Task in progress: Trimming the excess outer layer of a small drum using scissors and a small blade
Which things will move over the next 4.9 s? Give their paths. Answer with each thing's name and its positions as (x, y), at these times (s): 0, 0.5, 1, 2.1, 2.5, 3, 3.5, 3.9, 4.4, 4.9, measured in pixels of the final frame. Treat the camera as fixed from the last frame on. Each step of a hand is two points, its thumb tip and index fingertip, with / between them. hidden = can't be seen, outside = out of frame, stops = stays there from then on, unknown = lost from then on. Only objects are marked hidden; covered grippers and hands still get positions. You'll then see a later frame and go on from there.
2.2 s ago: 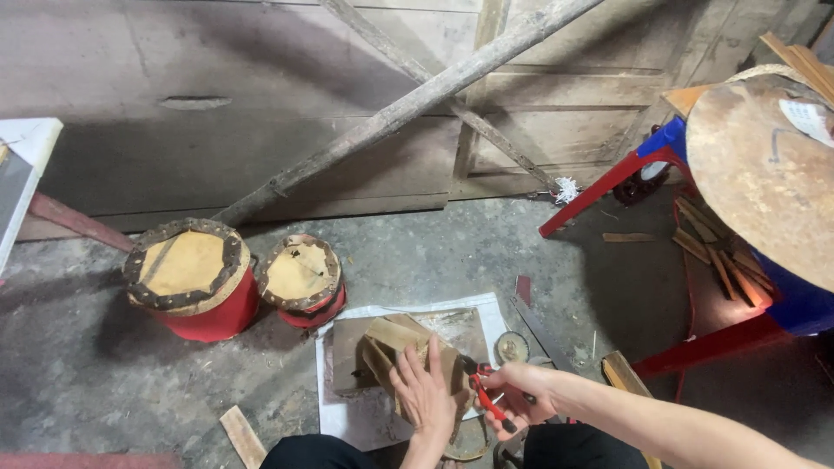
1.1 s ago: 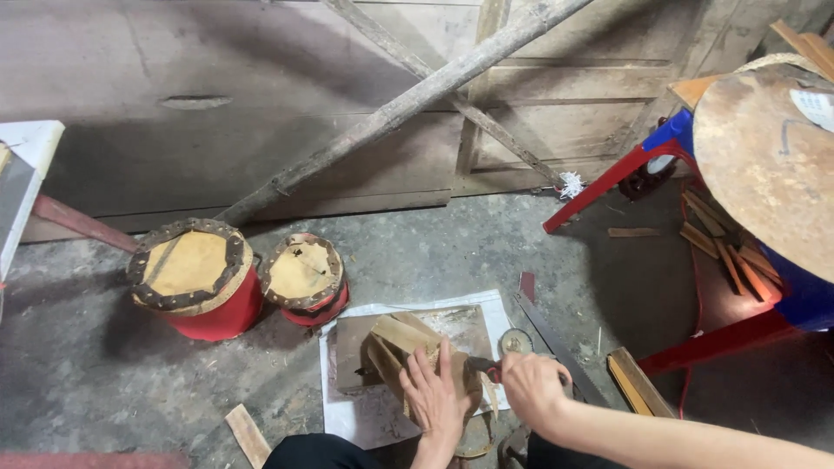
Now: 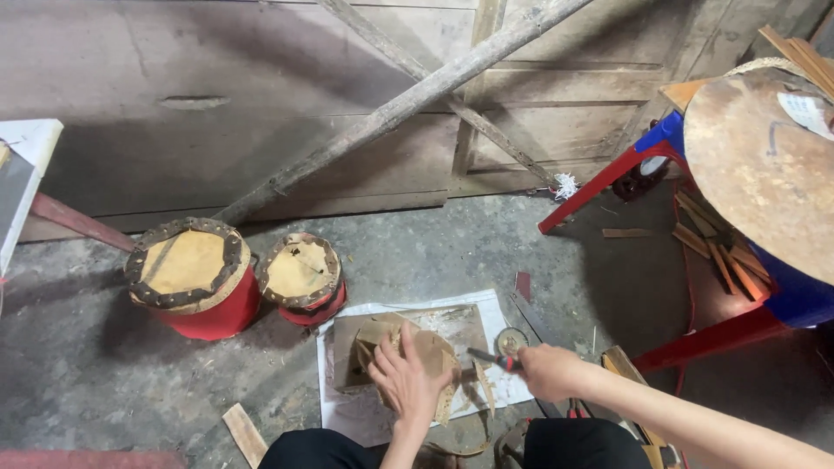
red-and-black-handled scissors: (504, 362) (493, 373) (490, 376) (484, 376) (481, 366) (477, 377) (478, 365) (485, 365) (489, 374) (480, 361)
left hand: (455, 373)/(403, 323) (466, 384)/(423, 329) (468, 385)/(428, 332) (466, 387)/(425, 332) (471, 390)/(423, 334) (434, 372)/(427, 332) (478, 378)/(423, 335) (483, 385)/(430, 335) (468, 386)/(430, 334) (474, 380)/(422, 329)
right hand: (528, 374)/(529, 372) (497, 384)/(508, 401) (491, 382)/(497, 404) (474, 380)/(485, 402) (501, 381)/(501, 400) (465, 371)/(471, 393) (504, 379)/(515, 393) (513, 376)/(518, 367) (483, 371)/(495, 392) (502, 379)/(511, 384)

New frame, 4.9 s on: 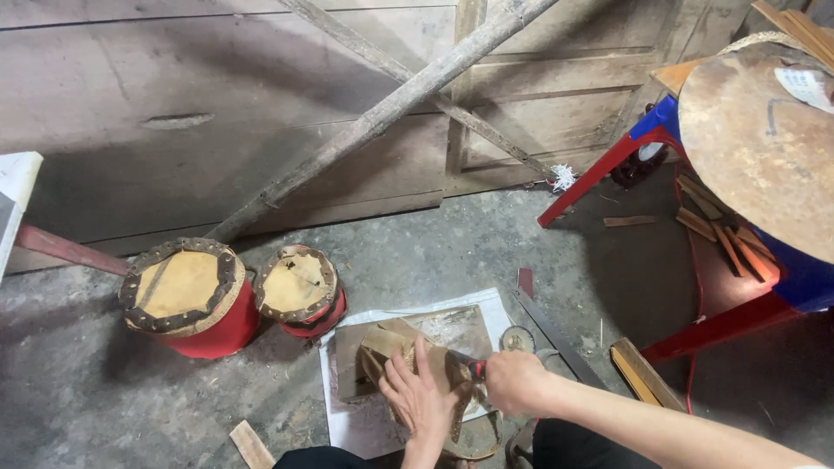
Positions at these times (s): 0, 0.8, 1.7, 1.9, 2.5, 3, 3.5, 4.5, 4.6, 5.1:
small wooden drum with tan hide: (413, 370) (409, 349) (408, 340) stops
red-and-black-handled scissors: (477, 369) hidden hidden hidden (451, 323) (477, 284) (463, 302) (440, 290) (436, 289) (432, 290)
left hand: (474, 386)/(417, 338) (445, 345)/(392, 295) (448, 344)/(412, 301) (446, 342)/(412, 301) (445, 339)/(410, 306) (439, 343)/(411, 306) (443, 343)/(413, 306) (445, 342)/(409, 312) (445, 340)/(409, 310) (444, 337)/(408, 305)
right hand: (501, 387)/(509, 390) (443, 318)/(454, 324) (438, 309)/(449, 317) (436, 319)/(448, 327) (439, 315)/(448, 329) (475, 304)/(476, 301) (464, 303)/(470, 307) (438, 311)/(441, 307) (433, 309)/(438, 311) (424, 306)/(431, 310)

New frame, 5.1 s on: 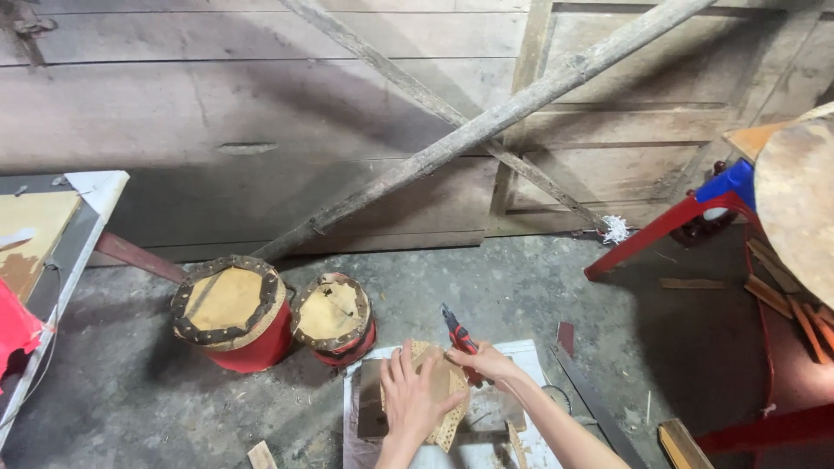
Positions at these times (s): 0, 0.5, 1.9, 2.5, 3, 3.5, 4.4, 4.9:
red-and-black-handled scissors: (460, 339) (455, 341) (461, 336) (504, 346) outside hidden hidden hidden
left hand: (467, 392)/(434, 352) (463, 397)/(432, 358) (463, 394)/(427, 353) (442, 365)/(429, 352) (367, 354)/(362, 343) (393, 402)/(391, 376) (413, 436)/(417, 373) (412, 433)/(417, 376)
right hand: (450, 355)/(457, 360) (446, 353)/(453, 360) (454, 364)/(457, 352) (498, 365)/(499, 363) outside outside/(621, 468) (469, 427)/(454, 409) (456, 430)/(448, 410)

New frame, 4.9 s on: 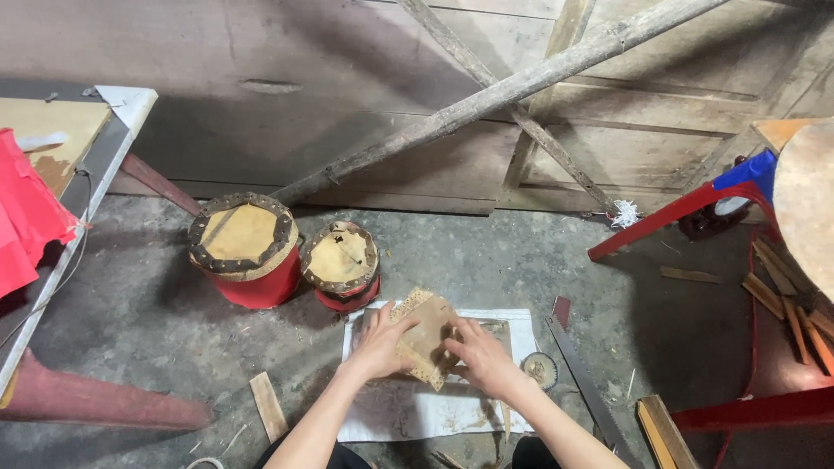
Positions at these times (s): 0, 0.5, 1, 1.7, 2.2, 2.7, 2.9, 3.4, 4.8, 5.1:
left hand: (405, 370)/(416, 320) (416, 384)/(415, 316) (420, 361)/(413, 311) (432, 361)/(418, 304) (409, 309)/(400, 285) (455, 346)/(429, 292) (461, 342)/(427, 292) (459, 342)/(434, 292) stops
right hand: (448, 371)/(442, 352) (449, 367)/(446, 351) (479, 332)/(478, 316) (463, 338)/(472, 322) (459, 339)/(470, 321) (469, 329)/(474, 318) (465, 329)/(470, 318) (459, 321)/(457, 306) (455, 317)/(450, 305) (446, 304)/(446, 296)

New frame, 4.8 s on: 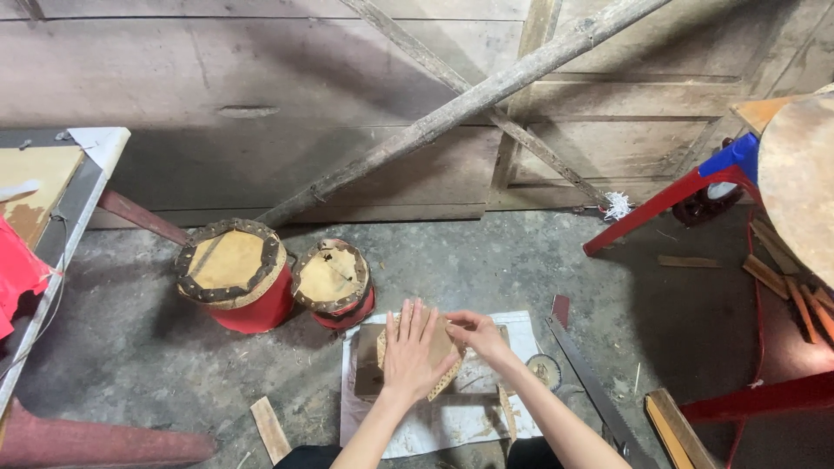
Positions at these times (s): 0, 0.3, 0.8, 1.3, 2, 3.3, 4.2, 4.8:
red-and-black-handled scissors: hidden hidden (611, 453) (611, 453) (612, 447) (475, 320) (461, 299) (466, 300)
left hand: (459, 354)/(432, 308) (456, 356)/(431, 307) (452, 347)/(432, 303) (440, 349)/(420, 303) (440, 348)/(419, 303) (453, 358)/(427, 311) stops
right hand: (450, 331)/(444, 319) (440, 319)/(439, 310) (595, 373)/(591, 365) (591, 467)/(612, 463) outside (512, 327)/(500, 299) (486, 305)/(485, 283) (484, 315)/(486, 288)

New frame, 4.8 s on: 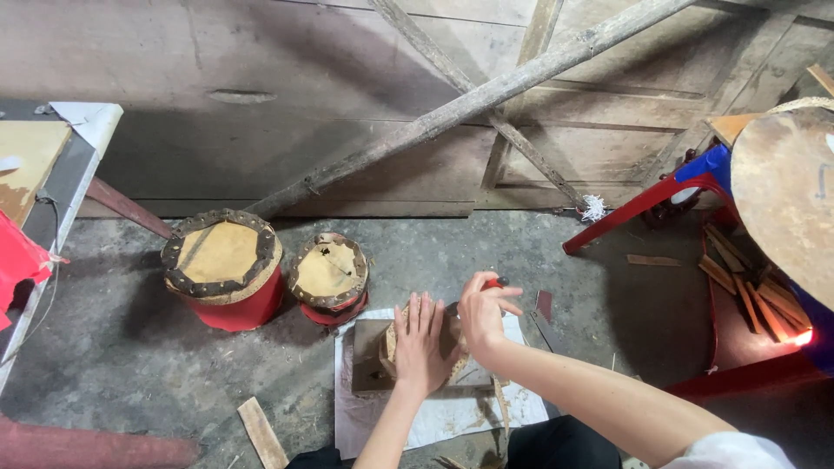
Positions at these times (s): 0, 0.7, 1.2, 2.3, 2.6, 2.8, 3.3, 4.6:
red-and-black-handled scissors: (489, 287) (486, 292) (483, 297) (449, 306) (468, 310) (460, 306) (470, 302) (460, 298)
right hand: (492, 304)/(495, 277) (480, 334)/(483, 289) (487, 328)/(492, 318) (480, 294)/(479, 283) (493, 315)/(498, 312) (477, 304)/(494, 305) (495, 294)/(498, 298) (472, 273)/(471, 266)

